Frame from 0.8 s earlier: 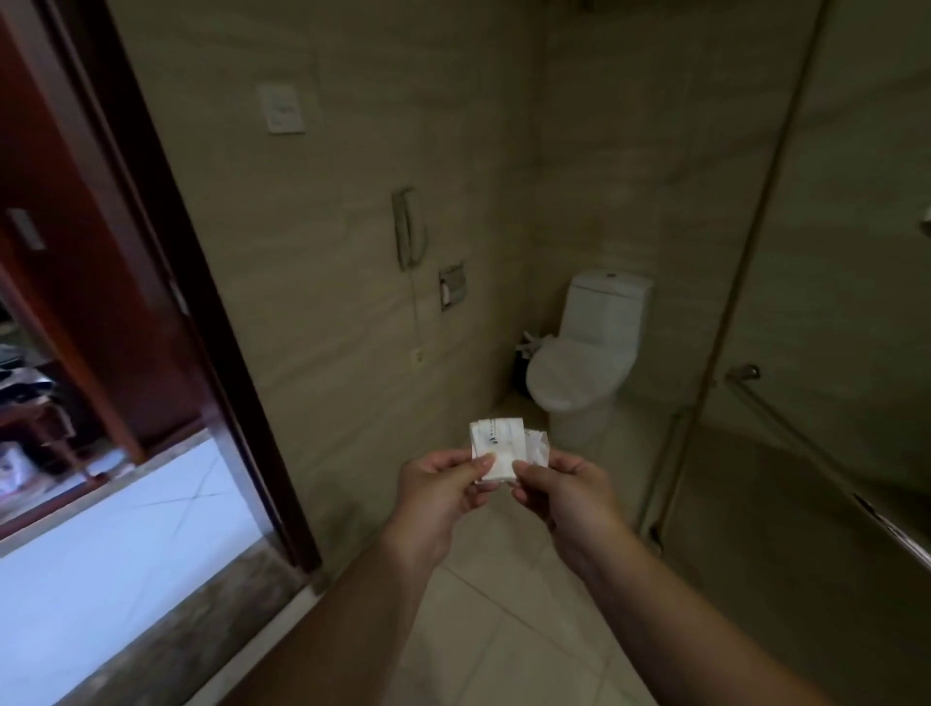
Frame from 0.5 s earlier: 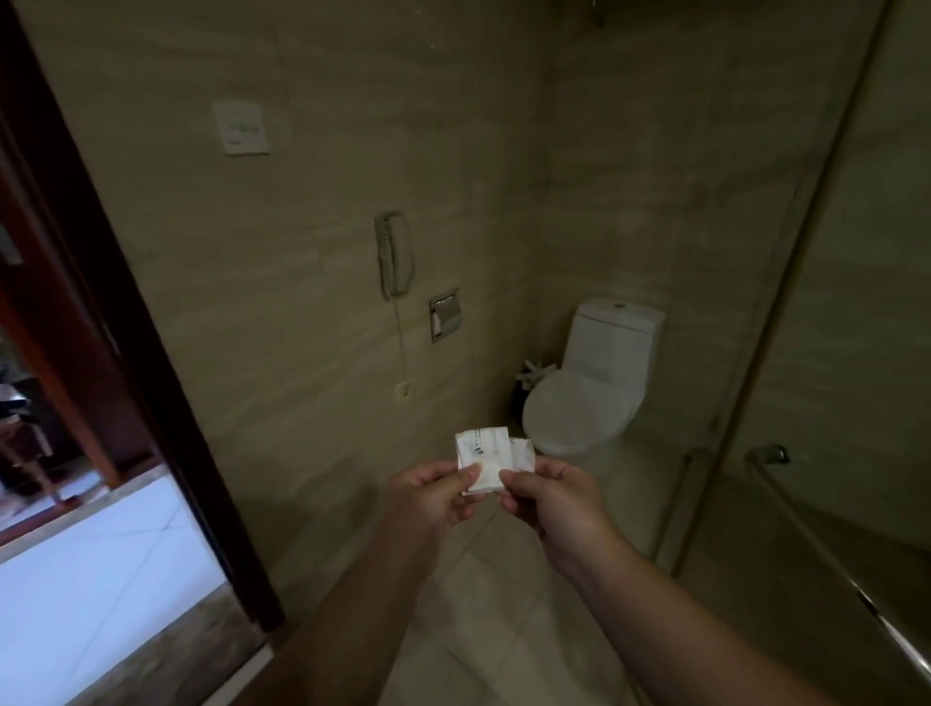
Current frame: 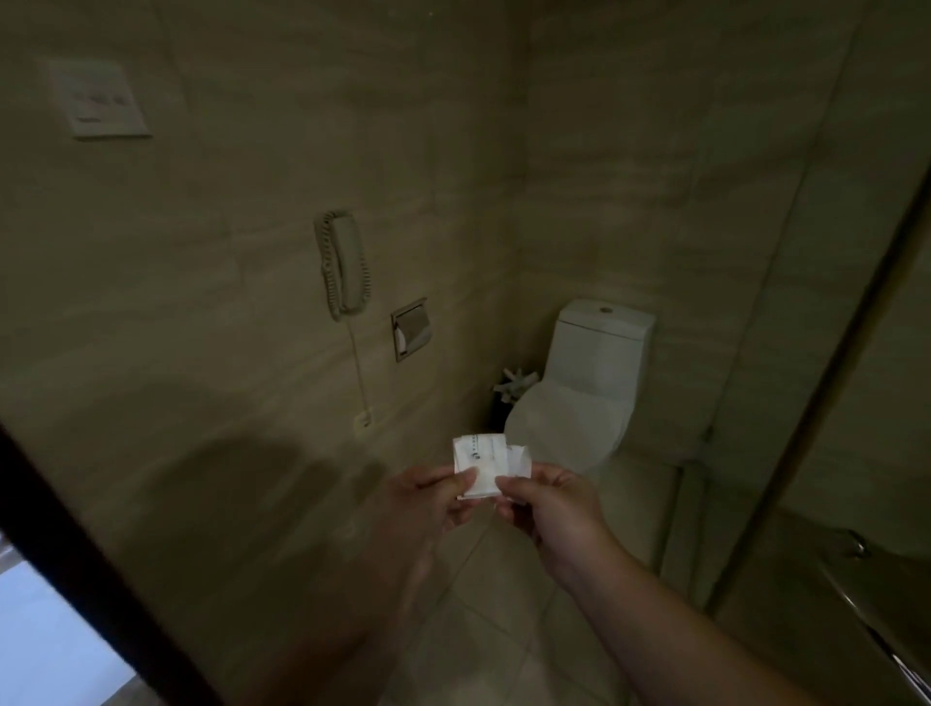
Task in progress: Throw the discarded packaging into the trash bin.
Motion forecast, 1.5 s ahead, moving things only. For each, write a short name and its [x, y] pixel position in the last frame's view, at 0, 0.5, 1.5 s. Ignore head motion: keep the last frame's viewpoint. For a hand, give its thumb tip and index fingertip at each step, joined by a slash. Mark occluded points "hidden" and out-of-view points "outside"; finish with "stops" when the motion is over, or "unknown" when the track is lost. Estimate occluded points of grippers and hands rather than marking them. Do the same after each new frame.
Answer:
white packaging wrappers: [489, 464] [447, 331] [518, 263]
left hand: [474, 475]/[480, 469] [437, 334]/[440, 334] [512, 268]/[511, 270]
right hand: [496, 480]/[495, 469] [449, 339]/[450, 336] [518, 272]/[519, 267]

